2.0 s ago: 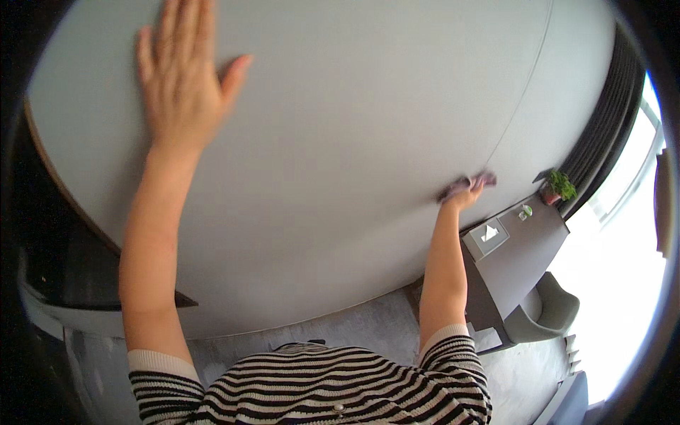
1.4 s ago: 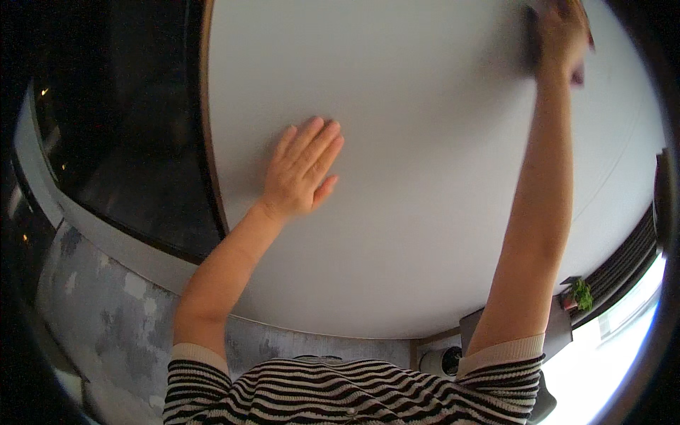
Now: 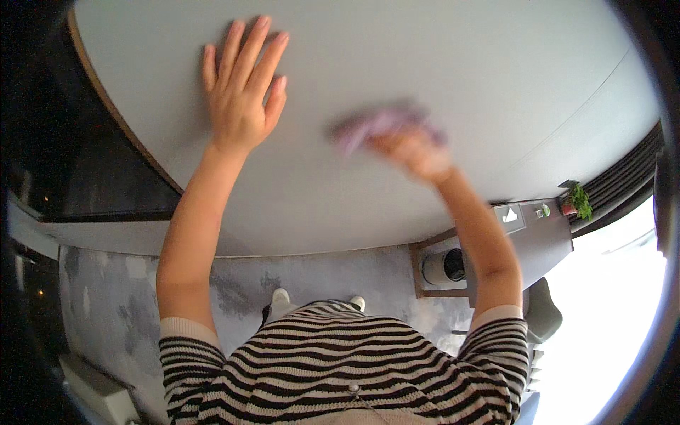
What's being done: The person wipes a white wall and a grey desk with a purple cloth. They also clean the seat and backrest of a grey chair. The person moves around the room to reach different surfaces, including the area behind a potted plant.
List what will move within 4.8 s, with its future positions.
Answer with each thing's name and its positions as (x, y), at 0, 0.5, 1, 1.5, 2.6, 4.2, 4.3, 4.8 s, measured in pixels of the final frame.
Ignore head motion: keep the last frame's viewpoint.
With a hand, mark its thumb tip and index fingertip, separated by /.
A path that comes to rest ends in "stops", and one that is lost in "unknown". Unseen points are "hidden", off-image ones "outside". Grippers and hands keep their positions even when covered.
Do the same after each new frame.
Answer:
purple cloth: (385, 126) (387, 192) (474, 81) (566, 86) (421, 213) (441, 212) (435, 212) (236, 228)
left hand: (280, 77)/(288, 34) outside (428, 6)/outside (430, 8)/outside (480, 61)/(517, 58) outside unknown
right hand: (392, 149)/(376, 133) (371, 173)/(362, 171) (464, 110)/(471, 85) (550, 88)/(564, 80) (434, 210)/(431, 210) (428, 195)/(430, 204) (420, 195)/(425, 205) (251, 216)/(247, 221)

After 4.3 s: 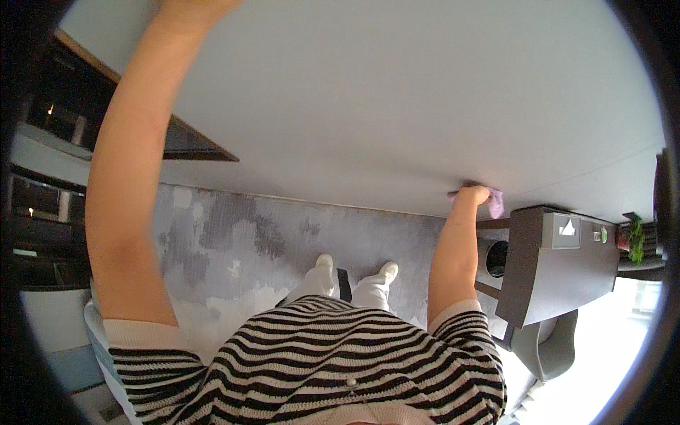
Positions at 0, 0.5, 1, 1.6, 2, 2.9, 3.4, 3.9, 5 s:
purple cloth: (490, 200) (272, 175) (446, 129) (406, 203) (532, 294) (534, 286) (579, 271) (579, 221) (593, 284)
right hand: (477, 176)/(481, 188) (288, 165)/(286, 169) (502, 129)/(476, 110) (418, 201)/(419, 193) (536, 305)/(542, 299) (528, 297)/(538, 287) (567, 277)/(574, 266) (574, 224)/(577, 216) (593, 288)/(597, 281)

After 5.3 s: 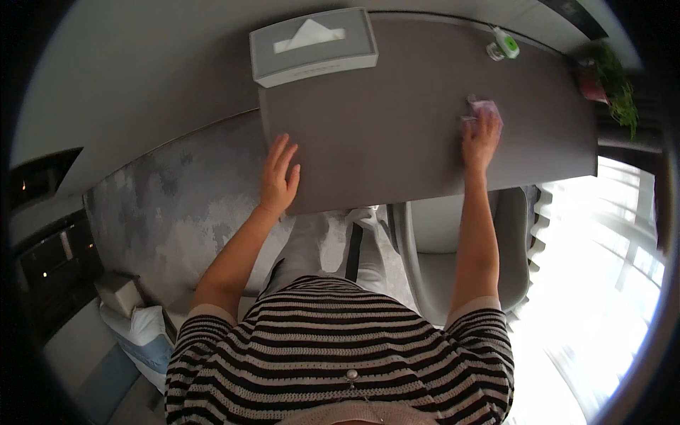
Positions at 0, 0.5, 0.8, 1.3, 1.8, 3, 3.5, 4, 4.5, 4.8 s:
purple cloth: (481, 112) (283, 139) (476, 183) (446, 237) (442, 287) (513, 239) (502, 213) (489, 187) (431, 166) (424, 180)
left hand: (296, 165)/(296, 147) (255, 182)/(255, 166) (290, 178)/(296, 163) (316, 184)/(325, 162) (402, 281)/(412, 272) (391, 282)/(376, 263) (374, 291)/(363, 271) (398, 262)/(377, 245) (407, 259)/(387, 242) (406, 261)/(388, 243)
right hand: (464, 122)/(476, 105) (287, 158)/(280, 139) (475, 188)/(481, 180) (446, 249)/(449, 240) (442, 298)/(445, 290) (516, 241)/(515, 235) (497, 237)/(492, 232) (496, 191)/(495, 186) (411, 164)/(411, 158) (456, 157)/(456, 152)

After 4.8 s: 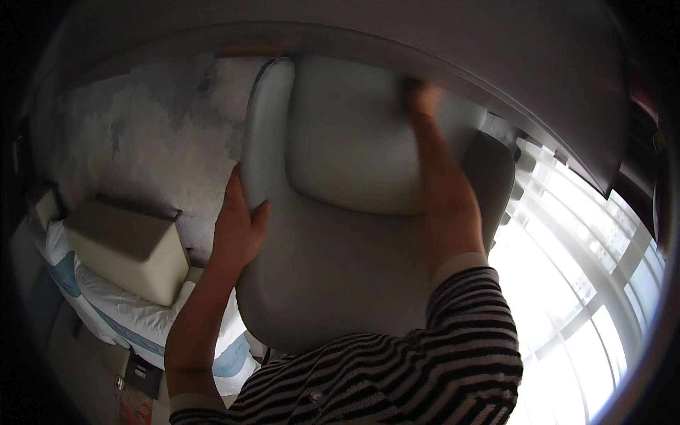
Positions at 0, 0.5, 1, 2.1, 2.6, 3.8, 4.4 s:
purple cloth: (350, 86) (318, 113) (312, 170) (448, 136) (312, 69) (337, 200) (144, 27)
left hand: (263, 204)/(238, 163) (263, 200)/(237, 159) (265, 196)/(238, 158) (263, 195)/(239, 154) (281, 174)/(252, 143) (293, 221)/(258, 180) (310, 208)/(276, 173)
right hand: (414, 71)/(416, 67) (322, 135)/(318, 120) (304, 185)/(297, 166) (456, 137)/(454, 129) (299, 88)/(301, 75) (350, 180)/(333, 171) (133, 21)/(148, 4)

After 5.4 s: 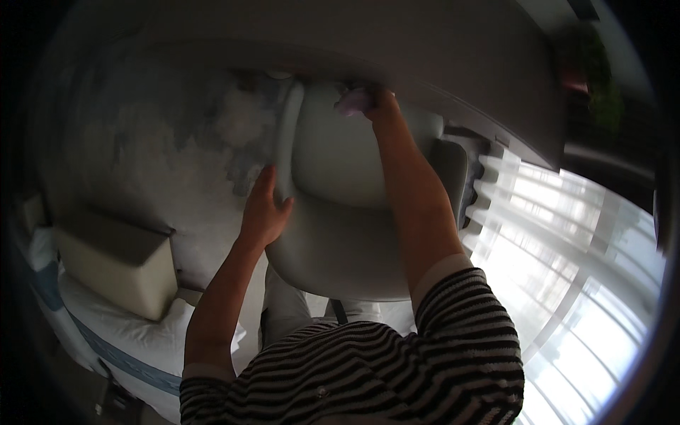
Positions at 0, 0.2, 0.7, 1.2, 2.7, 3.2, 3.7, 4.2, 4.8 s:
purple cloth: (357, 102) (446, 121) (424, 54) (543, 137) (432, 123) (497, 146) (487, 138) (502, 167) (530, 92)
left hand: (289, 199)/(270, 165) (288, 194)/(273, 160) (262, 172)/(248, 144) (478, 91)/(484, 71) (486, 85)/(486, 59) (488, 86)/(490, 61) (483, 81)/(481, 54) (469, 77)/(471, 55) (530, 105)/(532, 86)
right hand: (369, 82)/(365, 81) (457, 104)/(452, 99) (413, 65)/(416, 45) (536, 142)/(543, 132) (443, 124)/(438, 114) (507, 152)/(509, 150) (492, 141)/(492, 138) (510, 172)/(505, 164) (532, 105)/(520, 99)

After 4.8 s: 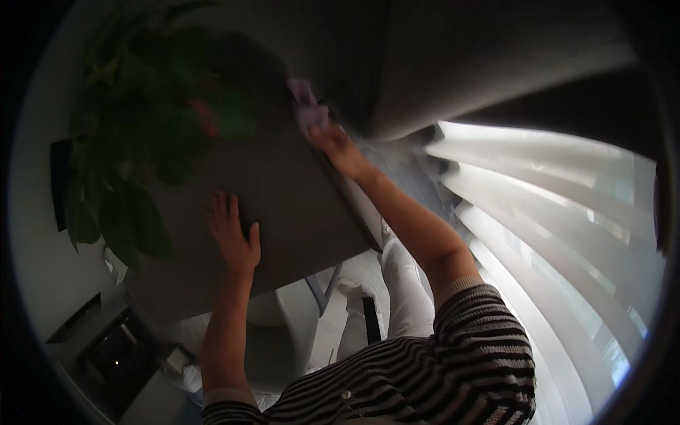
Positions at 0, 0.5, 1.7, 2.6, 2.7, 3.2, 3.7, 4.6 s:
purple cloth: (309, 107) (335, 118) (327, 228) (201, 304) (199, 303) (122, 223) (178, 288) (315, 138)
left hand: (256, 221)/(234, 195) (256, 226)/(234, 201) (258, 233)/(225, 217) (185, 302)/(179, 308) (186, 302)/(181, 306) (169, 304)/(168, 312) (172, 308)/(170, 313) (243, 263)/(216, 249)
right hand: (317, 135)/(313, 134) (334, 129)/(330, 122) (344, 253)/(337, 222) (223, 319)/(209, 320) (220, 316)/(206, 315) (132, 232)/(122, 226) (197, 299)/(183, 298) (315, 173)/(301, 146)

